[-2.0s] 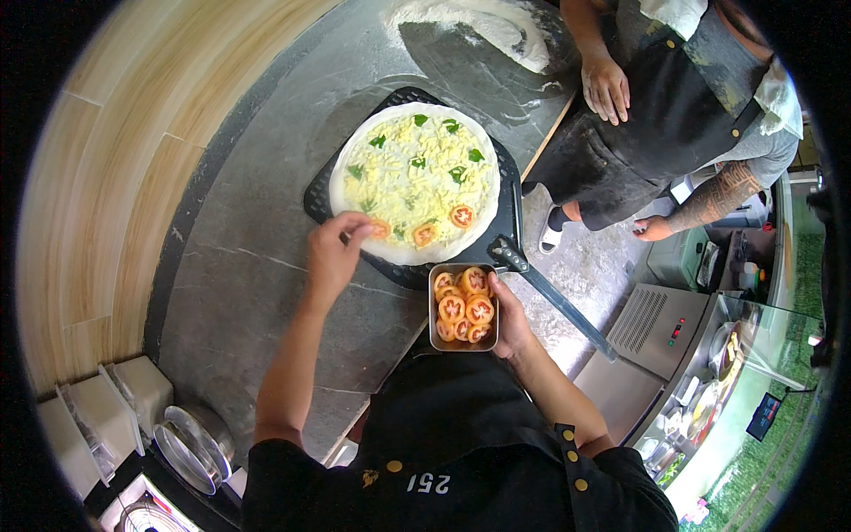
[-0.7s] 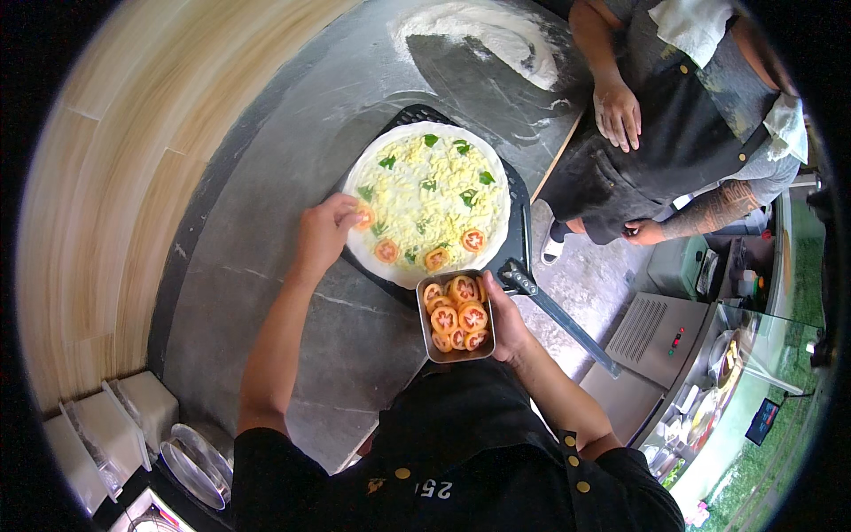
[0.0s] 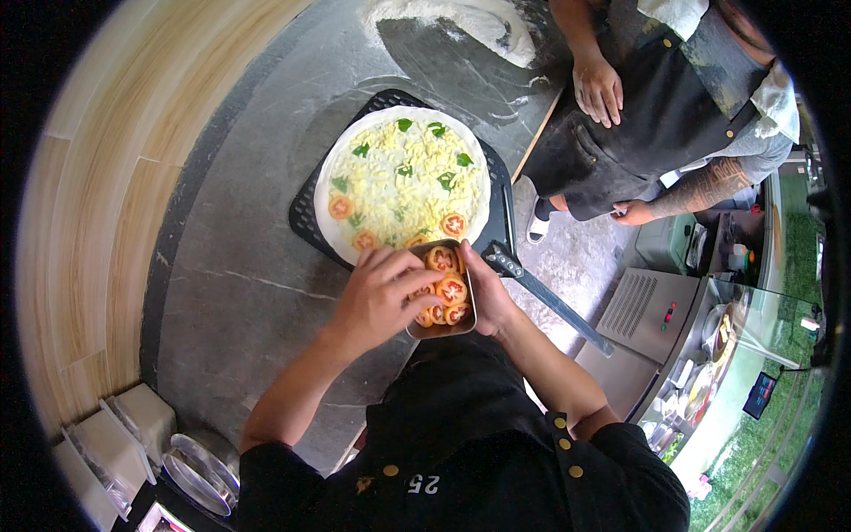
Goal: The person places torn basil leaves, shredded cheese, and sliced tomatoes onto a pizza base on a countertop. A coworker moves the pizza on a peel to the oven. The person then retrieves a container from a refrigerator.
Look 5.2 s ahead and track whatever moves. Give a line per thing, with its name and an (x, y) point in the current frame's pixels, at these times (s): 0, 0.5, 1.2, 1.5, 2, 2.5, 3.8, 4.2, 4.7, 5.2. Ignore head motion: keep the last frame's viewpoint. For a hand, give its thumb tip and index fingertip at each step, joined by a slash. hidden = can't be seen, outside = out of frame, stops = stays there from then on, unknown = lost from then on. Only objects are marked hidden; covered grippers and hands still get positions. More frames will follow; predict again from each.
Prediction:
metal tub of tomato slices: (441, 289) (438, 286) (450, 267) (448, 261) (453, 255) (478, 266) (509, 278) (504, 265) (489, 275) (502, 287)
tomato slice: hidden (440, 284) (348, 157) stops
tomato slice: hidden hidden hidden hidden (465, 279) (392, 127) hidden (400, 123) stops
tomato slice: hidden hidden hidden hidden hidden hidden hidden hidden (476, 282) (496, 207)
left hand: (438, 300)/(443, 272) (445, 290)/(440, 270) (357, 158)/(348, 146) (445, 288)/(446, 265) (450, 278)/(444, 266) (389, 124)/(382, 119) (445, 139)/(438, 133) (477, 247)/(478, 234) (473, 283)/(478, 269) (482, 210)/(479, 199)
right hand: (466, 239)/(422, 255) (458, 238)/(420, 255) (488, 222)/(441, 230) (485, 216)/(435, 227) (493, 215)/(442, 223) (523, 230)/(473, 232) (559, 252)/(510, 245) (555, 235)/(501, 229) (533, 244)/(483, 241) (548, 259)/(502, 255)

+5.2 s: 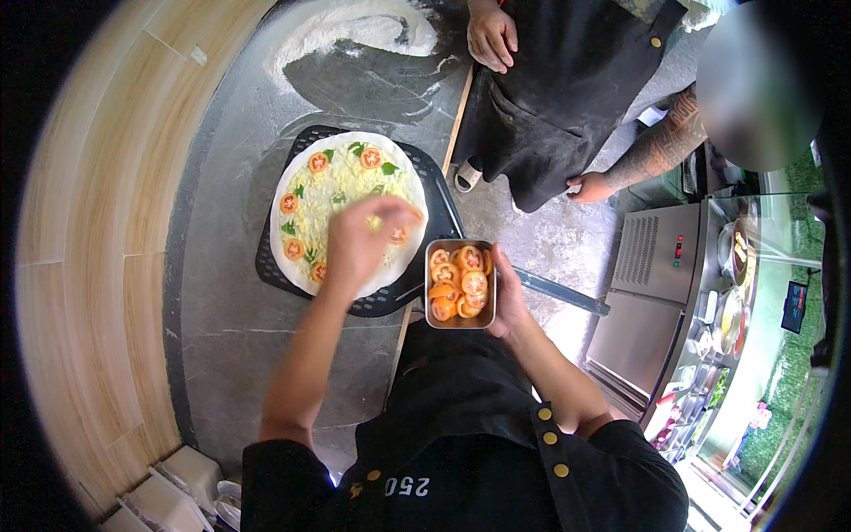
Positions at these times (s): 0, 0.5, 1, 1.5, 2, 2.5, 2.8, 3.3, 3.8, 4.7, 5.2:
metal tub of tomato slices: (460, 283) (479, 298) (556, 358) (648, 373) (652, 404) (643, 403) (656, 382) (673, 383) (669, 373) (675, 365) (661, 383)
clear plastic lid: hidden hidden hidden (680, 374) (680, 374) (670, 366) (689, 390) (685, 389) (678, 376) (678, 369) (665, 386)
tomato slice: (414, 213) (397, 184) (411, 190) hidden hidden hidden hidden hidden hidden hidden hidden
left hand: (407, 218)/(403, 209) (390, 174)/(384, 163) (509, 371)/(506, 359) (593, 385)/(596, 373) (651, 372)/(655, 367) (661, 369)/(679, 381) (686, 390)/(690, 392) (677, 384)/(690, 396) (669, 375)/(682, 387) (671, 370)/(686, 384) (654, 389)/(677, 400)
right hand: (497, 242)/(453, 252) (524, 262)/(476, 266) (609, 328)/(548, 326) (680, 382)/(668, 366) (670, 427)/(672, 405) (656, 433)/(661, 405) (667, 414)/(670, 388) (683, 411)/(685, 384) (661, 391)/(654, 385) (539, 403)/(529, 412) (599, 395)/(594, 389)

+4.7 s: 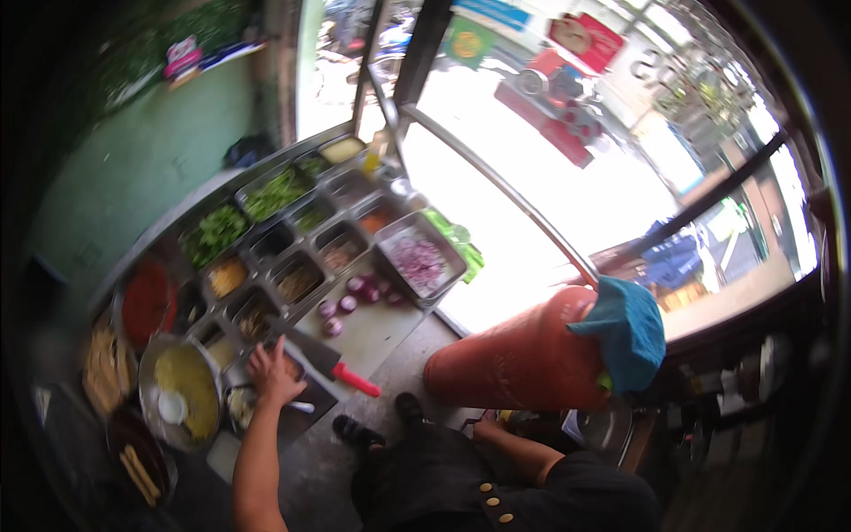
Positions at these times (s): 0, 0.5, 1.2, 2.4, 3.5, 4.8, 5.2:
metal tub of tomato slices: (282, 364) (359, 436) (346, 439) (275, 364) hidden hidden hidden
clear plastic lid: (282, 363) (360, 436) (344, 440) (274, 363) hidden hidden hidden
plastic container with pale contents: (223, 456) (223, 456) (223, 456) (242, 477) (397, 364) (395, 345) (396, 345)
left hand: (301, 384)/(280, 335) (385, 453)/(352, 411) (372, 466)/(324, 436) (260, 489)/(219, 471) (399, 378)/(385, 351) (372, 343)/(362, 337) (385, 325)/(371, 321)
right hand: (470, 437)/(476, 423) (412, 415)/(406, 412) (360, 436)/(344, 430) (392, 373)/(388, 354) (405, 368)/(401, 364) (405, 347)/(404, 346) (405, 347)/(403, 346)

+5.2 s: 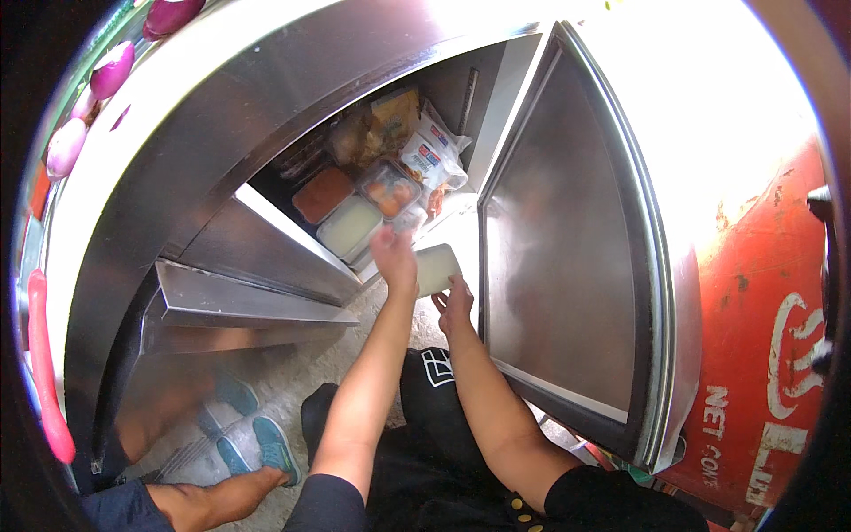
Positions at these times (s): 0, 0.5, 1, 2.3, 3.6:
clear container with orange food: (388, 189) (399, 183) (403, 180) (392, 187) (394, 187)
left hand: (408, 225)/(386, 219) (406, 211)/(393, 157) (414, 202)/(406, 156) (401, 208)/(384, 165) (399, 193)/(393, 166)

